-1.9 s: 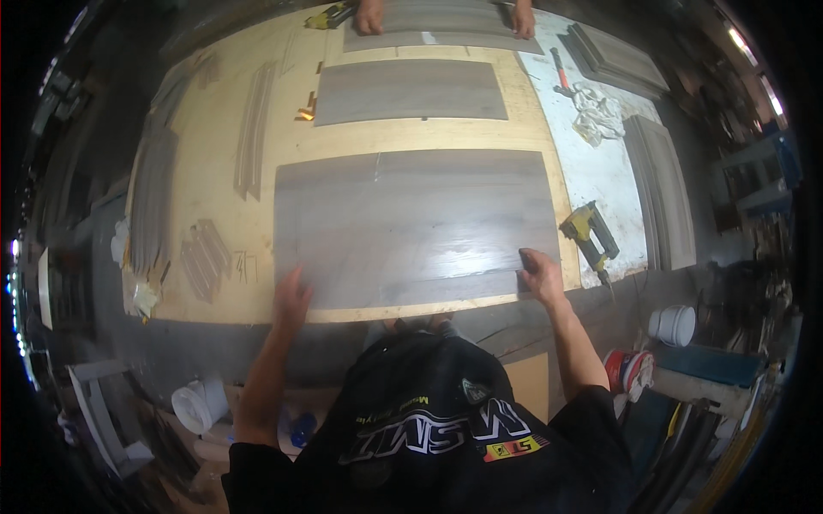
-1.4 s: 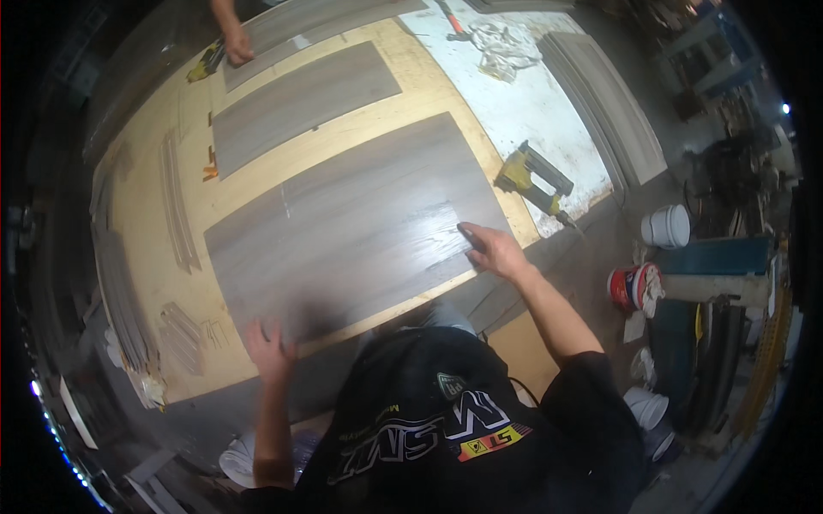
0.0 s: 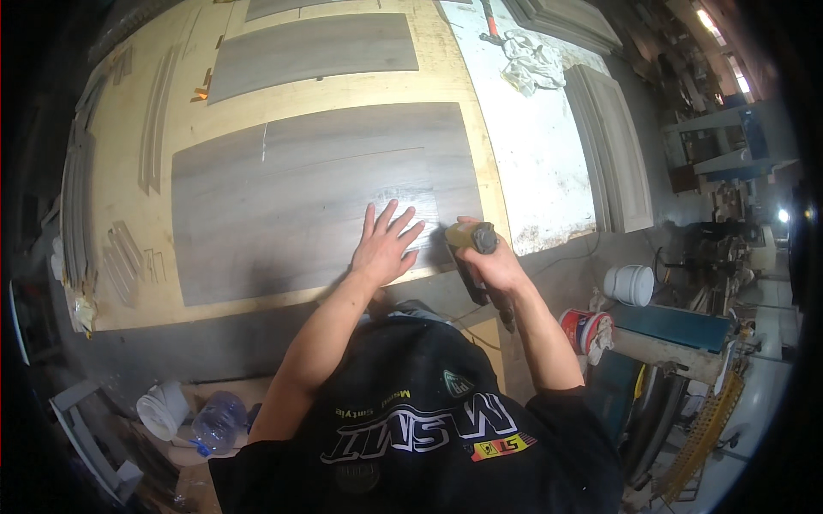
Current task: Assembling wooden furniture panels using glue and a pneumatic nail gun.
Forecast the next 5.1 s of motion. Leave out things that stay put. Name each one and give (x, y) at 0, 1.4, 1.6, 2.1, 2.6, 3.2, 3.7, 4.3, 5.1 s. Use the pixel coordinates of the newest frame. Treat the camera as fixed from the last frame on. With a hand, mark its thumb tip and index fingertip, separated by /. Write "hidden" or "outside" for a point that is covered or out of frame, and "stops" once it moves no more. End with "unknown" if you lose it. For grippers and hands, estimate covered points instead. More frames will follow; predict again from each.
yellow and black pneumatic nail gun: (473, 251) (473, 289) (444, 297) (272, 286) (229, 282) (226, 282) (218, 277) (232, 241) (207, 194)
grey wooden framed door panel: (329, 213) (316, 221) (310, 218) (266, 232) (239, 239) (234, 241) (239, 239) (256, 223) (247, 214)
left hand: (414, 253)/(423, 223) (374, 261)/(376, 230) (284, 282)/(277, 255) (222, 293)/(211, 278) (219, 293)/(215, 278) (218, 294)/(210, 282) (221, 294)/(217, 289) (213, 229)/(209, 224) (209, 215)/(206, 211)
right hand: (461, 253)/(460, 222) (467, 301)/(467, 258) (438, 322)/(433, 279) (268, 316)/(252, 277) (224, 308)/(213, 276) (219, 309)/(210, 277) (212, 300)/(200, 269) (211, 256)/(217, 217) (186, 204)/(196, 178)

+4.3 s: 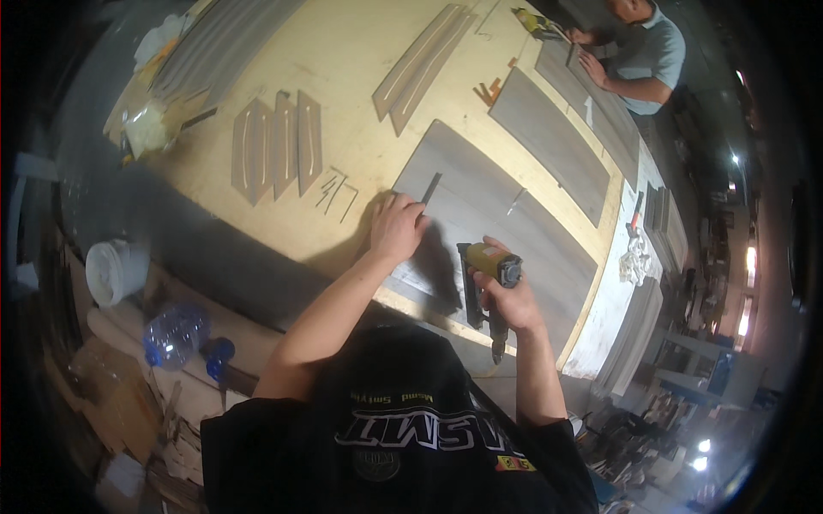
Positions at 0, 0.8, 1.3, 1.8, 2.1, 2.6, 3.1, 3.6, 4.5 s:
yellow and black pneumatic nail gun: (487, 274) (473, 204) (484, 200) (485, 201) (496, 223) (531, 344) (589, 300) (587, 294) (586, 304)
grey wooden framed door panel: (482, 260) (482, 252) (481, 258) (481, 260) (472, 258) (474, 271) (470, 269) (467, 269) (464, 265)
left hand: (425, 220)/(421, 209) (432, 206)/(428, 198) (432, 206)/(427, 198) (432, 206)/(427, 197) (426, 201)/(424, 183) (417, 179)/(420, 169) (402, 165)/(397, 162) (395, 164)/(387, 161) (394, 159)/(382, 160)
right hand: (478, 278)/(485, 242) (463, 201)/(465, 177) (474, 196)/(476, 174) (479, 191)/(477, 175) (490, 218)/(494, 195) (529, 345)/(538, 323) (589, 299)/(590, 282) (585, 295)/(585, 276) (585, 304)/(584, 287)

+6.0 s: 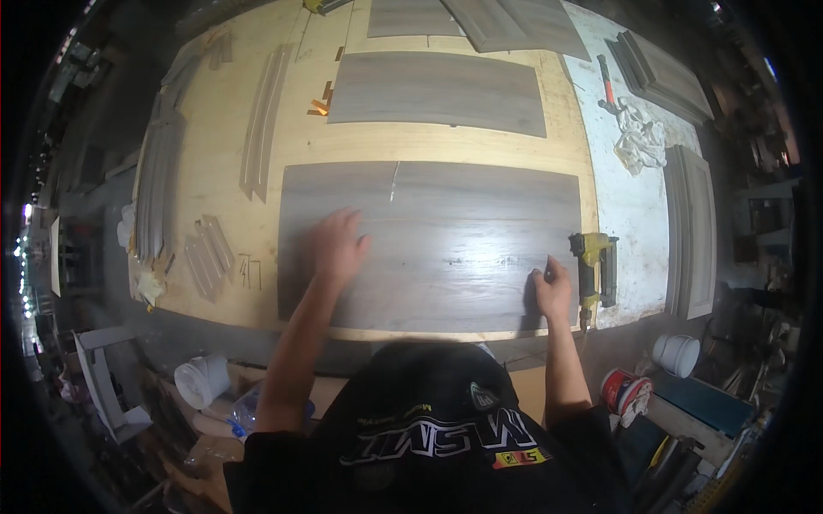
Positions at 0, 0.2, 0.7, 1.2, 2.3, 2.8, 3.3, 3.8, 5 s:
yellow and black pneumatic nail gun: (593, 265) (593, 265) (595, 258) (565, 248) (489, 282) (576, 327) (570, 295) (576, 302) (313, 285)
grey wooden framed door panel: (431, 272) (430, 267) (430, 277) (417, 282) (418, 276) (427, 275) (432, 269) (431, 270) (408, 269)
left hand: (366, 237)/(356, 215) (412, 229)/(406, 208) (418, 239)/(416, 230) (417, 232)/(416, 230) (419, 230)/(421, 223) (436, 333)/(445, 301) (435, 330)/(443, 303) (435, 329)/(442, 303) (335, 327)/(322, 310)
right hand: (536, 271)/(549, 258) (536, 278)/(549, 265) (580, 274)/(608, 245) (560, 256)/(571, 225) (480, 297)/(491, 256) (569, 324)/(580, 298) (560, 299)/(559, 270) (564, 301)/(568, 271) (309, 300)/(308, 269)

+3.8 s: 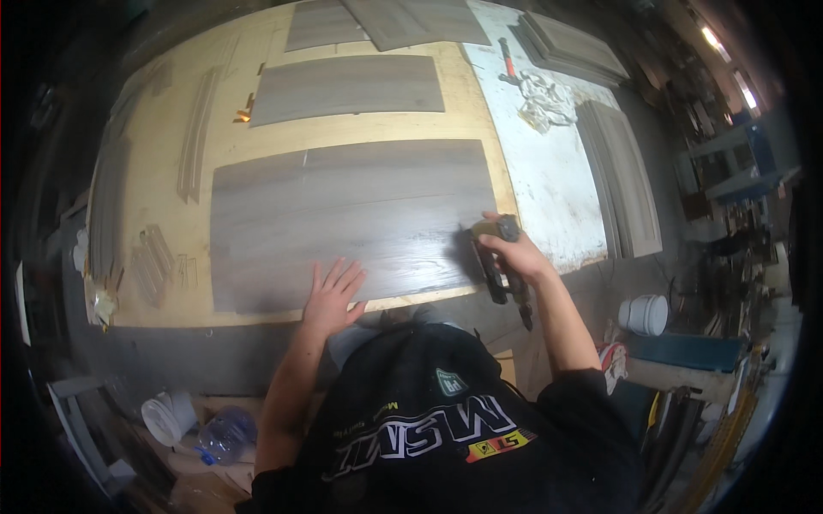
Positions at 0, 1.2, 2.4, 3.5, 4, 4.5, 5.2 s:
yellow and black pneumatic nail gun: (494, 244) (232, 263) (384, 260) (494, 222) (390, 309) (366, 305) (508, 226)
grey wooden framed door panel: (354, 251) (328, 248) (344, 254) (344, 254) (348, 258) (352, 259) (362, 258)
left hand: (363, 303)/(363, 274) (266, 312)/(252, 295) (350, 313)/(346, 275) (378, 247)/(366, 196) (333, 308)/(328, 268) (336, 310)/(334, 269) (253, 273)/(239, 260)
right hand: (480, 244)/(481, 220) (234, 277)/(234, 253) (410, 266)/(419, 223) (556, 235)/(530, 184) (386, 333)/(388, 292) (358, 323)/(364, 287) (503, 227)/(516, 197)

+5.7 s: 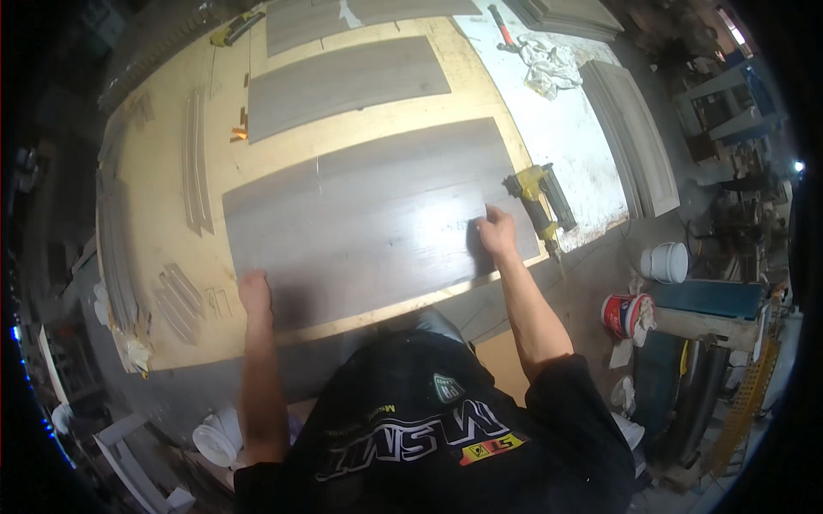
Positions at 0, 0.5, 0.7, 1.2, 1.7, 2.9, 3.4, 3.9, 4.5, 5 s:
grey wooden framed door panel: (373, 248) (362, 243) (361, 248) (357, 264) (368, 247) (366, 213) (430, 262) (575, 216) (645, 152) (631, 140)
left hand: (261, 270)/(264, 275) (190, 304)/(206, 291) (193, 304)/(202, 299) (198, 313)/(208, 309) (231, 287)/(237, 277) (222, 284)/(225, 276) (275, 255)/(276, 255) (544, 167)/(553, 176) (642, 161)/(636, 169) (574, 196)/(569, 201)
right hand: (479, 219)/(485, 207) (522, 206)/(507, 210) (512, 208)/(511, 208) (550, 208)/(533, 209) (498, 220)/(493, 196) (502, 209)/(497, 199) (543, 267)/(534, 253) (608, 322)/(598, 305) (680, 223)/(670, 208) (672, 208)/(673, 215)

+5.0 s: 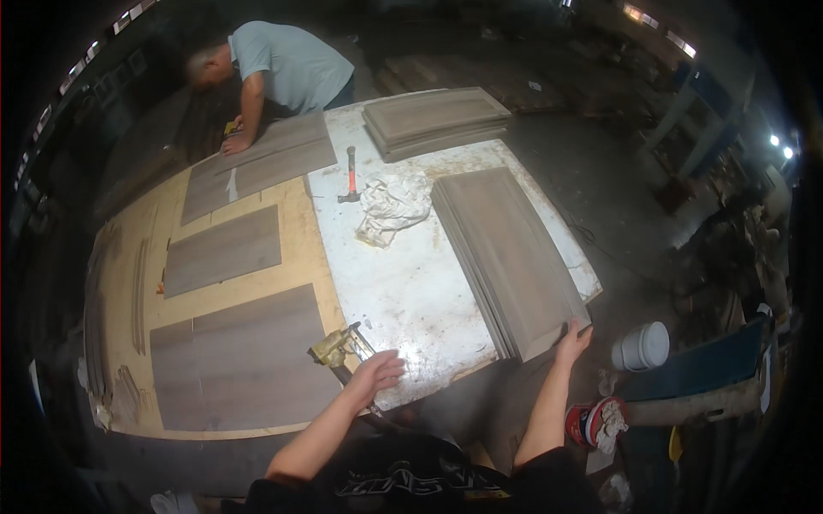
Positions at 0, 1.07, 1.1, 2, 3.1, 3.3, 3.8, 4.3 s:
left hand: (387, 354)/(399, 355) (267, 448)/(280, 442) (262, 448)/(274, 442) (158, 366)/(150, 358) (157, 331)/(146, 322) (156, 374)/(149, 364) (126, 387)/(119, 380) (116, 373)/(106, 366)
right hand: (574, 324)/(588, 327) (349, 399)/(347, 378) (334, 402)/(328, 382) (224, 372)/(221, 366) (224, 371)/(224, 368) (227, 368)/(229, 364) (219, 379)/(221, 366) (204, 400)/(206, 386)

